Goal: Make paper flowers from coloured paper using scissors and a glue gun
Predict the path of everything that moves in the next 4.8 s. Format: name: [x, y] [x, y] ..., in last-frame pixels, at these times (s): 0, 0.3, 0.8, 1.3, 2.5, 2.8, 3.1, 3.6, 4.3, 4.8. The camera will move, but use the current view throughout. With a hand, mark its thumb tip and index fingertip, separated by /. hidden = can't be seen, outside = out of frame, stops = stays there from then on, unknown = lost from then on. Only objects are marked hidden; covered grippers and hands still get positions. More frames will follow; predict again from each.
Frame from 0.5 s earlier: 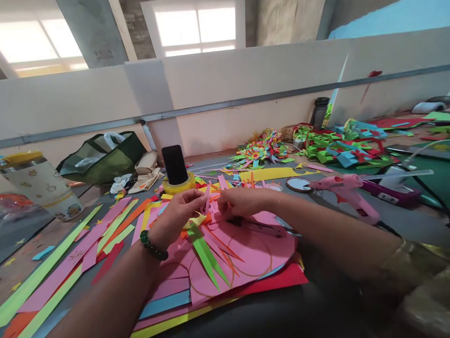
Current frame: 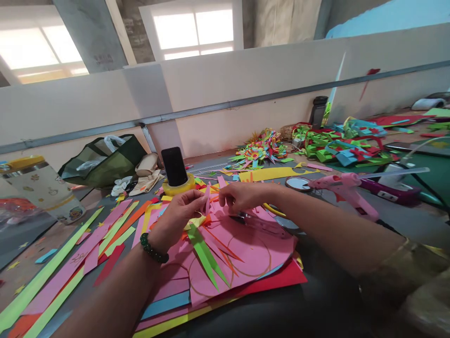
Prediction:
small folded pink paper strip: [207, 198] [199, 195] [213, 199] [222, 199] hidden hidden hidden hidden hidden hidden
small green paper piece: hidden hidden hidden hidden hidden hidden hidden [204, 167] [206, 182] [222, 187]
left hand: [212, 197]/[209, 204] [205, 191]/[200, 201] [219, 201]/[215, 209] [219, 210]/[224, 202] [215, 204]/[218, 197] [195, 202]/[206, 204] [198, 206]/[209, 209] [199, 207]/[211, 204] [198, 182]/[202, 189] [203, 190]/[202, 190]
right hand: [233, 213]/[223, 208] [232, 211]/[225, 213] [229, 209]/[225, 208] [233, 188]/[226, 191] [240, 168]/[235, 168] [216, 159]/[219, 160] [191, 166]/[193, 164] [200, 162]/[201, 161] [200, 181]/[208, 181] [215, 183]/[218, 183]

